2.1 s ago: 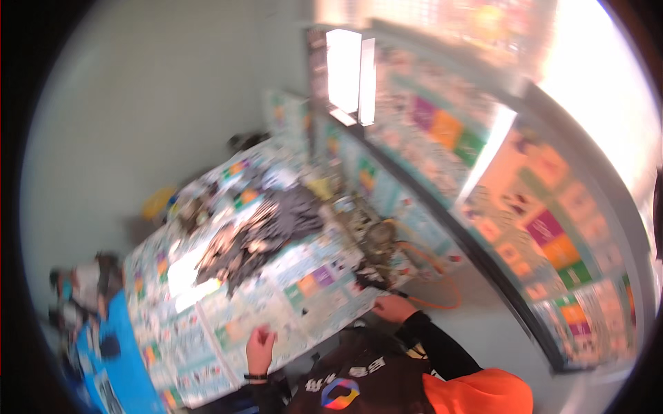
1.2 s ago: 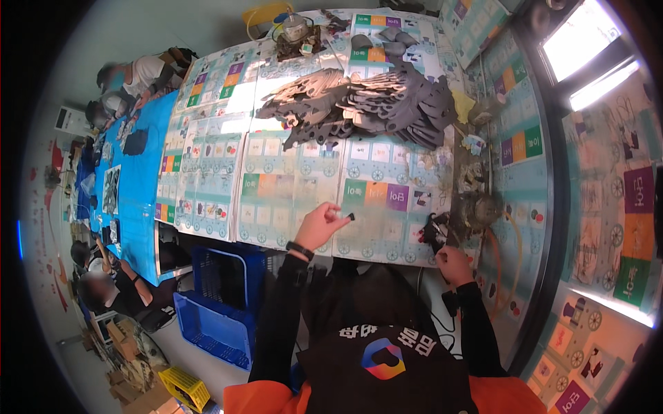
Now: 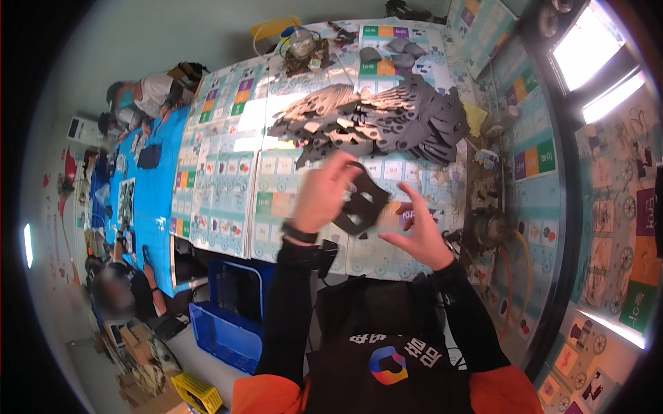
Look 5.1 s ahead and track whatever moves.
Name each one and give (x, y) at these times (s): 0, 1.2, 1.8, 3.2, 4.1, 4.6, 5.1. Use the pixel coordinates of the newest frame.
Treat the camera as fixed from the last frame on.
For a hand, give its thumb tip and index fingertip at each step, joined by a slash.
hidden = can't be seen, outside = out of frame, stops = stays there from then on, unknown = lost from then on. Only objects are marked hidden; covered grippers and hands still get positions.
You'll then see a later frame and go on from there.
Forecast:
black glue spray gun: (452, 244) (452, 244) (452, 244) (444, 251) (416, 257) (412, 256) (411, 256)
gray perforated fabric piece: (363, 202) (405, 245) (403, 242) (401, 231) stops
left hand: (355, 171)/(352, 165) (376, 267)/(377, 263) (379, 266)/(382, 262) (382, 250)/(383, 249) (382, 252)/(380, 262) stops
right hand: (387, 233)/(402, 189) (412, 241)/(413, 235) (404, 246)/(407, 238) (444, 264)/(455, 247) (414, 271)/(412, 258) (413, 267)/(411, 261) (411, 268)/(408, 262)

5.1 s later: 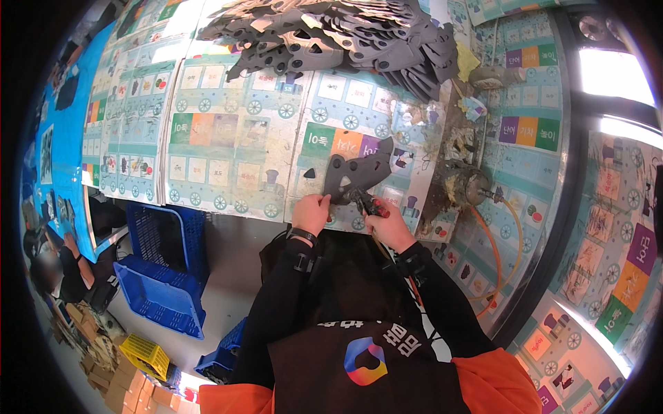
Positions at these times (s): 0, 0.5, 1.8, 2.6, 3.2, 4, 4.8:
black glue spray gun: (367, 203) (384, 196) (397, 183) (385, 189) (373, 190) (434, 209) (408, 218)
gray perforated fabric piece: (357, 173) (358, 172) (358, 173) (356, 174) (354, 173) (344, 169) (95, 160)
left hand: (329, 195)/(326, 208) (329, 196)/(326, 208) (329, 196)/(325, 208) (329, 196)/(326, 209) (330, 197)/(327, 210) (323, 183)/(316, 184) (108, 175)/(115, 172)
right hand: (369, 219)/(365, 211) (383, 215)/(380, 207) (396, 201)/(394, 194) (386, 205)/(384, 199) (376, 208)/(374, 201) (433, 218)/(430, 200) (405, 238)/(404, 219)

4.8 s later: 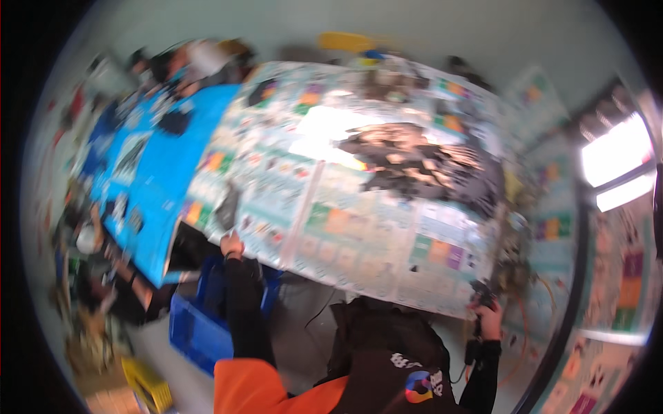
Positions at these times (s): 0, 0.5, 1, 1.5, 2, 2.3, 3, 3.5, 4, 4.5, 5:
black glue spray gun: (483, 295) (478, 328) (491, 309) (494, 292) (497, 271) (491, 270) (459, 304) (456, 299) stops
gray perforated fabric piece: (228, 205) (243, 208) stops
gray perforated fabric piece: hidden hidden (425, 259) (447, 274) (468, 288) (462, 285) (447, 284) stops
left hand: (236, 223)/(241, 224) (398, 167)/(387, 159) (443, 230)/(441, 228) (491, 255)/(493, 249) (472, 260)/(458, 233) (443, 300)/(441, 296) (427, 294)/(424, 297) (425, 292)/(419, 301) stops
right hand: (479, 311)/(479, 298) (471, 343)/(475, 330) (499, 308)/(503, 303) (593, 260)/(596, 251) (489, 280)/(490, 272) (485, 277)/(486, 270) (458, 313)/(461, 304) (458, 311)/(455, 305) (451, 308)/(450, 301) stops

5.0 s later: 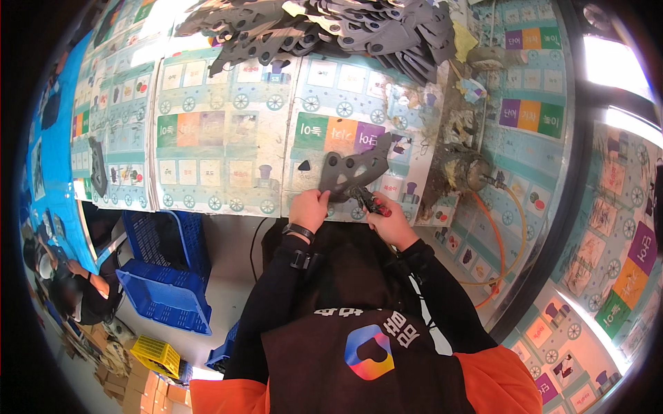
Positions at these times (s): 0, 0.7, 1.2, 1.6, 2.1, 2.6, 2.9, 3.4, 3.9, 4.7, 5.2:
black glue spray gun: (369, 201) (385, 189) (399, 181) (400, 177) (393, 185) (384, 186) (380, 195) (374, 191) (403, 199) (419, 182) (427, 206)
gray perforated fabric piece: (354, 170) (355, 170) (355, 171) (355, 171) (354, 171) (353, 171) (354, 171) (355, 171) (356, 174) (112, 179) (112, 179)
left hand: (328, 193)/(321, 204) (327, 192)/(321, 205) (327, 192)/(321, 205) (327, 192)/(321, 205) (328, 192)/(321, 205) (328, 192)/(322, 205) (328, 191)/(322, 204) (330, 192)/(324, 205) (333, 198)/(334, 195) (236, 122)/(233, 120) (245, 82)/(246, 83)
right hand: (368, 216)/(364, 202) (386, 209)/(384, 199) (397, 200)/(397, 192) (397, 195)/(396, 184) (393, 205)/(391, 197) (385, 205)/(381, 192) (380, 213)/(376, 203) (373, 209)/(368, 197) (391, 213)/(387, 196) (414, 202)/(412, 187) (422, 226)/(420, 209)

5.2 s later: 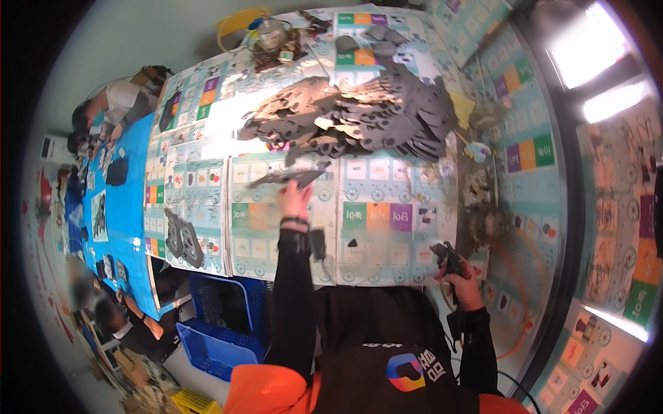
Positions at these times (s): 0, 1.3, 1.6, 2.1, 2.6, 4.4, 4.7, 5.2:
black glue spray gun: (450, 260) (404, 267) (404, 263) (403, 264) (412, 254) (418, 243) (415, 245) (410, 257)
gray perforated fabric piece: (290, 178) (390, 239) stops
left hand: (296, 179)/(297, 179) (372, 261)/(366, 270) stops
right hand: (448, 277)/(445, 264) (405, 280)/(403, 268) (405, 275)/(403, 266) (404, 276)/(399, 265) (414, 271)/(411, 263) (420, 260)/(419, 250) (417, 259)/(415, 251) (413, 271)/(407, 261)

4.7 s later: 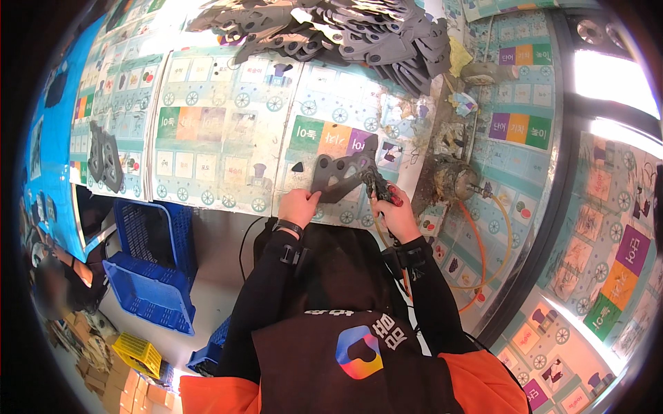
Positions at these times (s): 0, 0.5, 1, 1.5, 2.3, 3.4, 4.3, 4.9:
black glue spray gun: (376, 184) (367, 197) (360, 193) (395, 196) (398, 185) (371, 208) (355, 210) (367, 204)
gray perforated fabric piece: (344, 173) (343, 171) (343, 172) (354, 172) (119, 112) stops
gray perforated fabric piece: hidden hidden hidden hidden (268, 48) (349, 176) stops
left hand: (319, 192)/(310, 206) (318, 192)/(310, 204) (320, 193)/(311, 204) (319, 193)/(315, 193) (247, 63)/(252, 72) (322, 190)/(316, 195) (322, 198)/(317, 211) (320, 198)/(315, 211)
right hand: (376, 201)/(375, 192) (368, 214)/(362, 202) (360, 212)/(355, 200) (385, 210)/(379, 195) (397, 210)/(393, 193) (375, 227)/(371, 213) (354, 226)/(349, 211) (367, 222)/(365, 213)

